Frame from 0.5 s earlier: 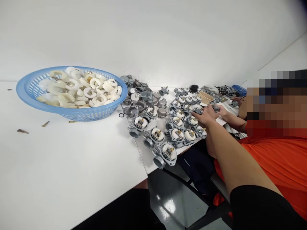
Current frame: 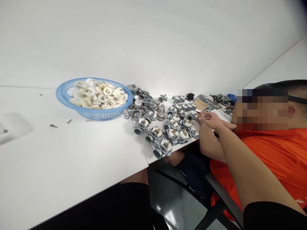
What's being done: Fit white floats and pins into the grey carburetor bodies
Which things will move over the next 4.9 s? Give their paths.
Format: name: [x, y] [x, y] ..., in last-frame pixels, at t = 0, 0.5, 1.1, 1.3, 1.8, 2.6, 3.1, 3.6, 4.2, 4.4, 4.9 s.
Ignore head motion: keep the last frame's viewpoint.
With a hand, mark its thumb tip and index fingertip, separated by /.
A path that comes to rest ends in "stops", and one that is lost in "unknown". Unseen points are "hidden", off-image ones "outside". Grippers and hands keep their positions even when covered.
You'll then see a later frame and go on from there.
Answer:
right hand: [200, 116]/[205, 114] [170, 161]/[172, 150] [40, 142]/[52, 121] [43, 137]/[58, 120] [43, 138]/[57, 123] [42, 140]/[60, 119] [44, 140]/[60, 119] [44, 140]/[59, 120] [42, 141]/[59, 120] stops

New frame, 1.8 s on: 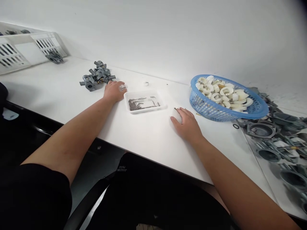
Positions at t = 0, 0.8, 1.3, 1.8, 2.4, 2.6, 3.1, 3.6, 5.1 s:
grey carburetor body: [107, 77] [107, 77] [107, 77] [107, 77] [107, 77] [107, 77] [109, 78] [109, 81] [112, 81]
left hand: [126, 89]/[124, 84] [123, 87]/[124, 85] [123, 91]/[123, 85] [126, 92]/[123, 88] [125, 92]/[123, 90] [125, 91]/[123, 91] [119, 84]/[113, 74] [115, 85]/[112, 80] [109, 82]/[115, 83]

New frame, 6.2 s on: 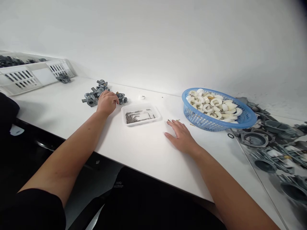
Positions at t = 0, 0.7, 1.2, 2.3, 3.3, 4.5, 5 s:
grey carburetor body: [120, 98] [119, 100] [117, 99] [102, 91] [117, 92] [166, 133] [167, 132]
left hand: [115, 101]/[118, 105] [116, 96]/[113, 90] [121, 104]/[117, 96] [103, 90]/[97, 88] [119, 94]/[115, 89] [167, 140]/[168, 125] [167, 138]/[167, 125]
right hand: [166, 132]/[167, 123] [166, 132]/[170, 122] [166, 132]/[172, 121] [166, 132]/[171, 122] [166, 133]/[171, 121] [178, 122]/[177, 117] [179, 121]/[177, 119]

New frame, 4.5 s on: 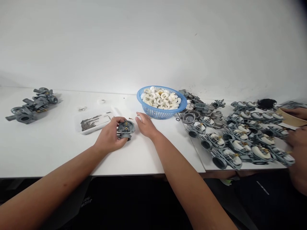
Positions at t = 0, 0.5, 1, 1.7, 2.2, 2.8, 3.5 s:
left hand: [126, 135]/[123, 122] [126, 134]/[124, 122] [127, 135]/[126, 122] [128, 138]/[127, 119] [60, 110]/[46, 103] [41, 112]/[15, 114] [37, 113]/[23, 117]
right hand: [136, 118]/[136, 113] [136, 116]/[137, 115] [136, 117]/[135, 116] [137, 116]/[135, 118] [136, 115]/[134, 123] [139, 113]/[135, 117] [155, 104]/[157, 102]

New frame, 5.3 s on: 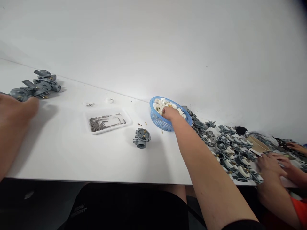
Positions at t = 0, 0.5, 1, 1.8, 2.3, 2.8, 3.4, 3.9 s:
white plastic float: hidden [174, 109] [164, 120] [160, 123] [161, 122] [153, 116] [150, 122] [150, 125]
right hand: [163, 115]/[163, 113] [172, 106]/[169, 109] [162, 123]/[161, 133] [163, 127]/[151, 132] [171, 129]/[149, 122] [157, 127]/[155, 119] [153, 128]/[152, 117] [151, 128]/[149, 122]

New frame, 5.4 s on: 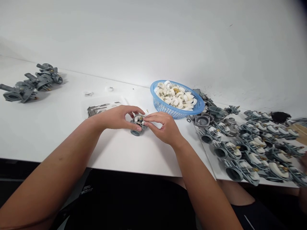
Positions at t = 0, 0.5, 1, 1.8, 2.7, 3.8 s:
right hand: [145, 123]/[142, 122] [142, 129]/[144, 112] [139, 137]/[141, 113] [138, 135]/[144, 110] [140, 135]/[142, 112] [141, 136]/[141, 114]

